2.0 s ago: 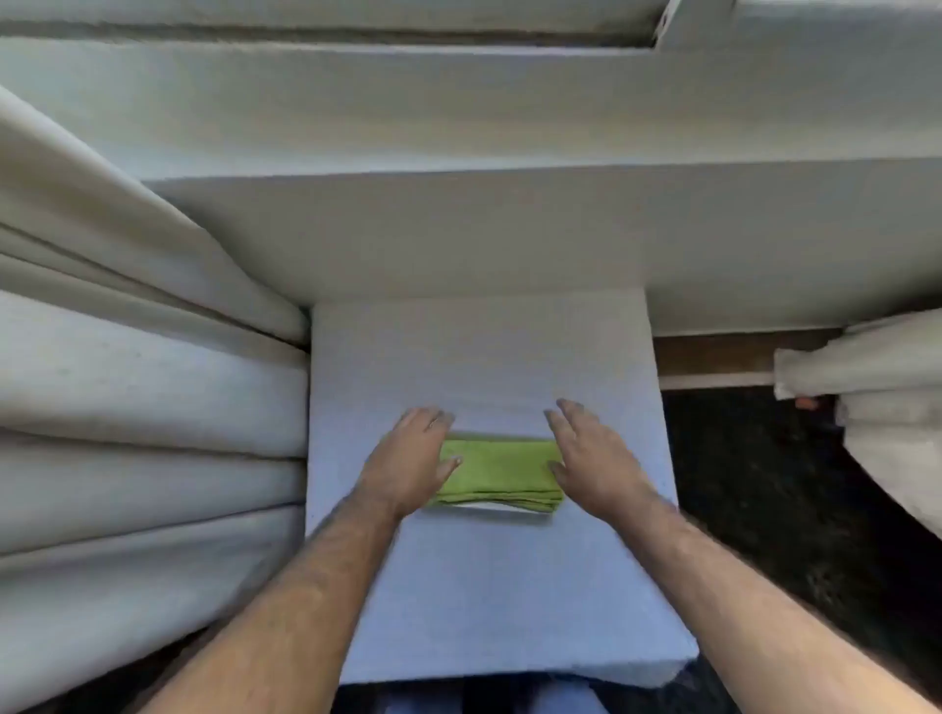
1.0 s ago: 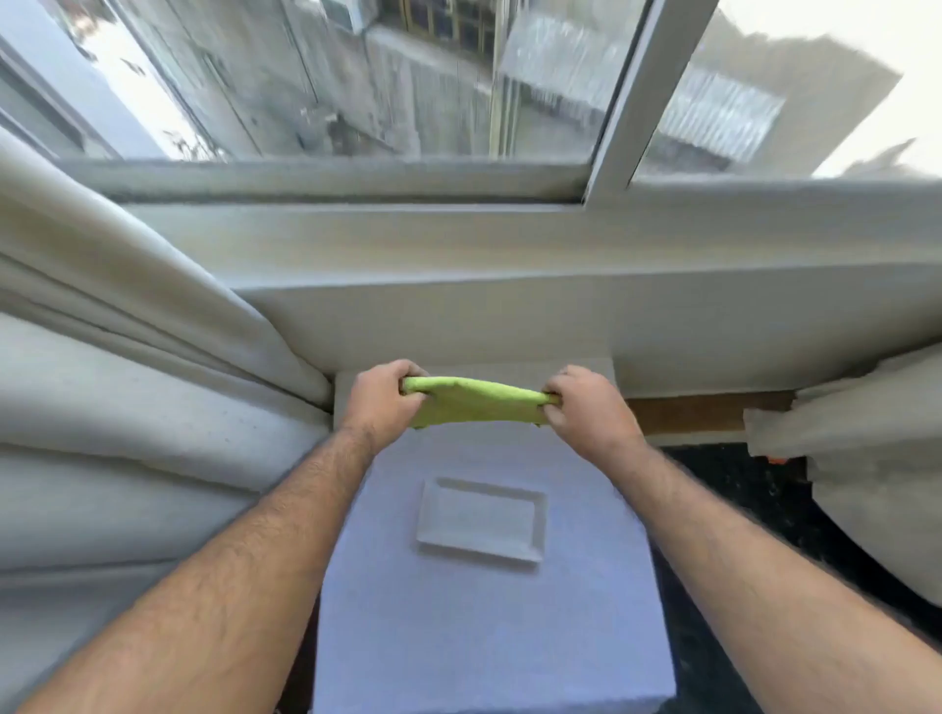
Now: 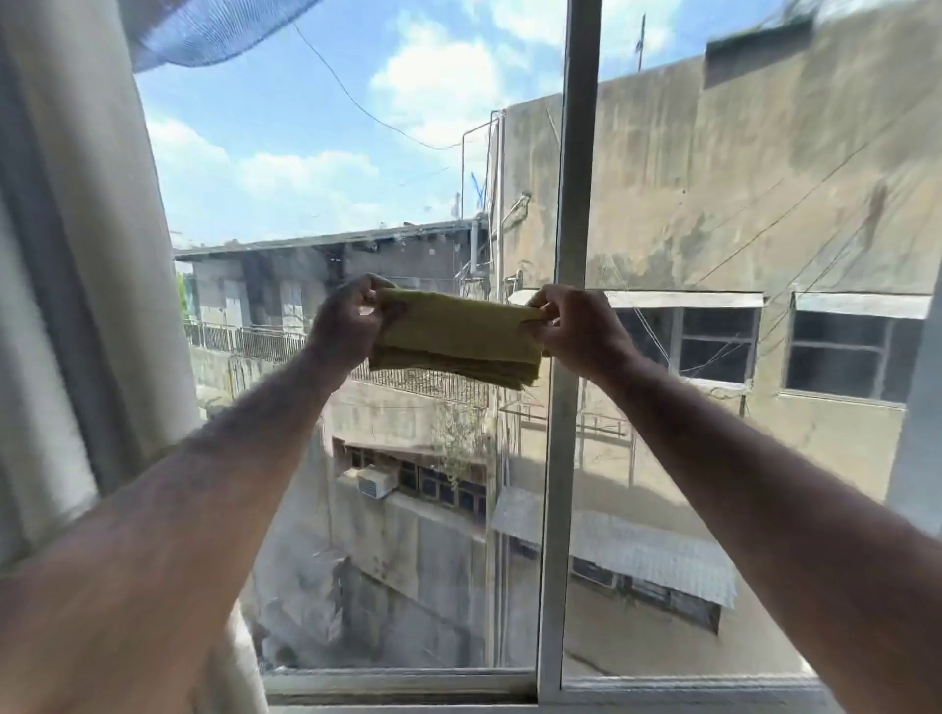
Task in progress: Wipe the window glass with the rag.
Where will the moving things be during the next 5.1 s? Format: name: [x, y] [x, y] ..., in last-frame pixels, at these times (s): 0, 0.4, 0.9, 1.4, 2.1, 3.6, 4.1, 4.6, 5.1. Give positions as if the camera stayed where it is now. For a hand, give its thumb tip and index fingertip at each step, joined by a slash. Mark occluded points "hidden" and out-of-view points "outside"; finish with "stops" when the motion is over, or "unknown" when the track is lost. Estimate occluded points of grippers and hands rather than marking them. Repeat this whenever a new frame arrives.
folded green rag: [456, 336] [378, 304] [367, 289] [372, 338] [374, 308] [408, 262] [406, 218] [437, 331] [462, 176]
left hand: [398, 305]/[399, 290] [338, 234]/[370, 223] [365, 249]/[363, 233] [400, 358]/[377, 322] [389, 326]/[374, 293] [423, 279]/[413, 245] [425, 230]/[410, 194] [450, 356]/[448, 322] [477, 201]/[471, 161]
right hand: [530, 327]/[533, 312] [516, 276]/[530, 255] [536, 253]/[578, 204] [536, 251]/[577, 204] stops

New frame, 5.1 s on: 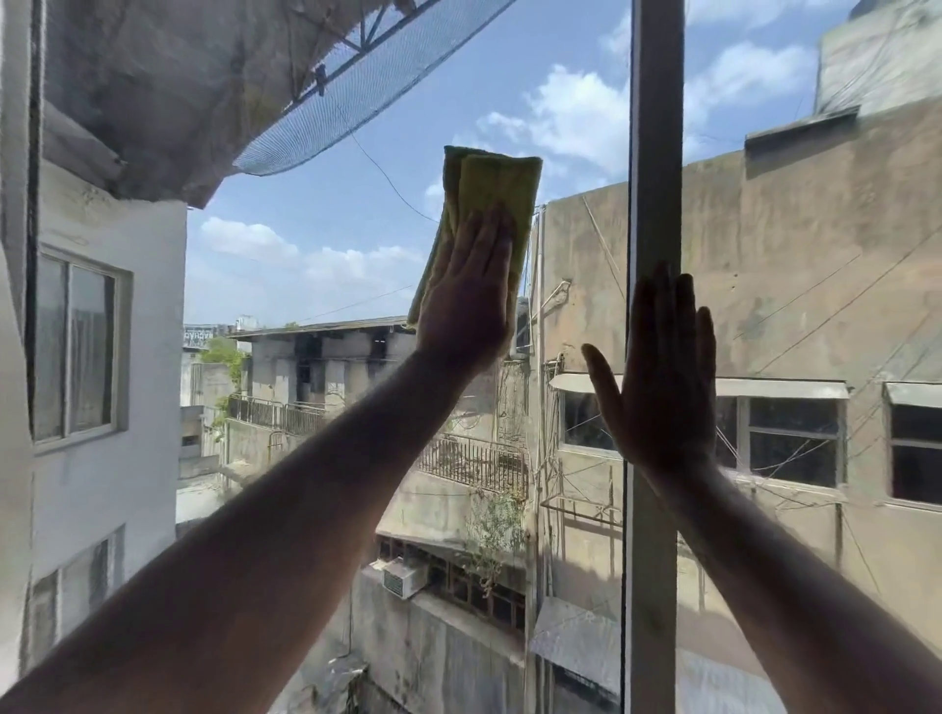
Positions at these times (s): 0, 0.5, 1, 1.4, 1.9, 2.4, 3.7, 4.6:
folded green rag: [480, 240] [465, 414] [500, 244] [506, 328] [487, 300] [493, 235] [514, 280] [520, 303]
left hand: [504, 276]/[495, 222] [486, 468]/[485, 407] [527, 279]/[517, 229] [527, 365]/[520, 315] [508, 340]/[499, 295] [518, 268]/[510, 216] [535, 325]/[530, 275] [523, 345]/[529, 295]

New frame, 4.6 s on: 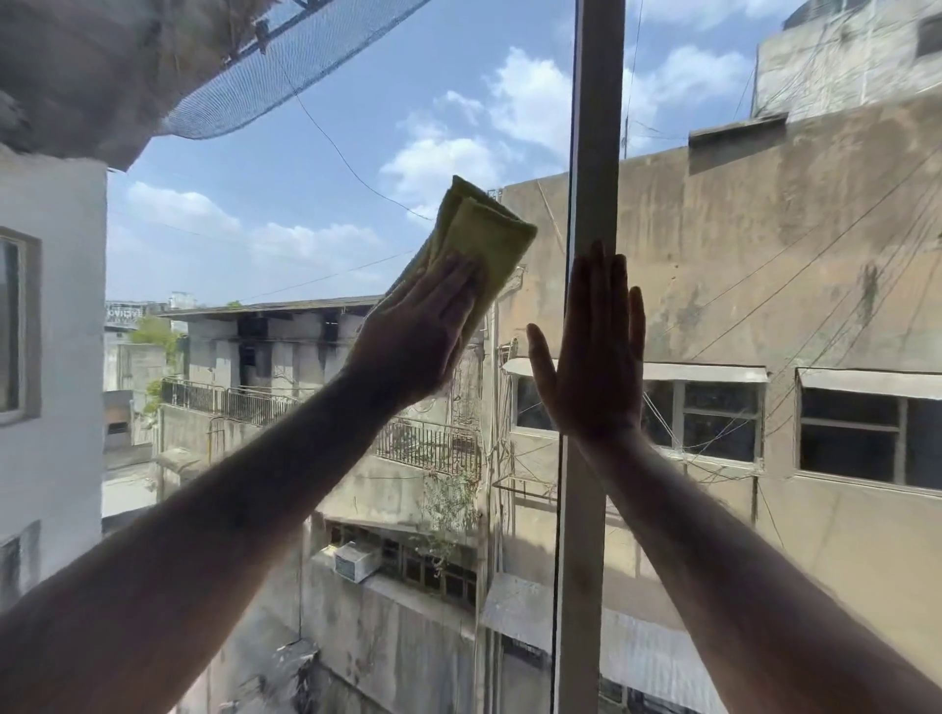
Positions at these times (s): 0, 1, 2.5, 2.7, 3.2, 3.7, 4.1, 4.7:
folded green rag: [462, 275] [434, 308] [310, 323] [219, 388] [230, 379] [242, 367] [451, 240] [416, 233]
left hand: [465, 317]/[472, 267] [450, 365]/[445, 314] [343, 349]/[321, 306] [262, 404]/[229, 372] [259, 402]/[241, 364] [265, 396]/[257, 352] [471, 292]/[475, 247] [419, 279]/[419, 231]

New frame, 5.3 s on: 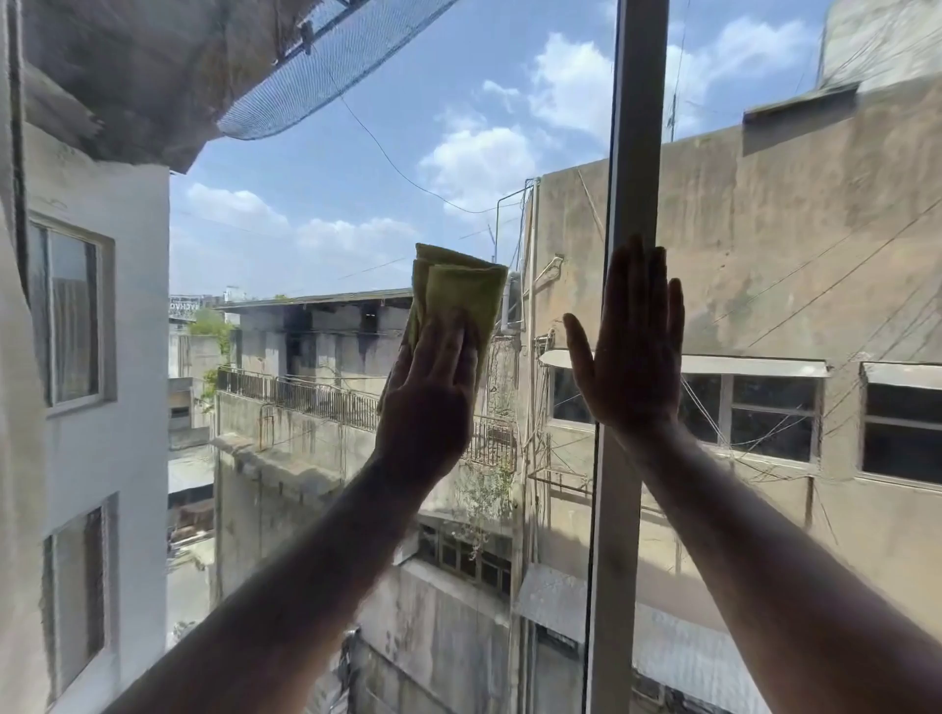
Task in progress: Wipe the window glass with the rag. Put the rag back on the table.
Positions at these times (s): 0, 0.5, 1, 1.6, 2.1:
folded green rag: [447, 336] [450, 349] [478, 382] outside outside
left hand: [459, 372]/[459, 332] [428, 298]/[454, 236] [442, 359]/[432, 339] outside outside
right hand: [579, 307]/[637, 248] [572, 311]/[633, 249] [482, 440]/[529, 364] outside outside

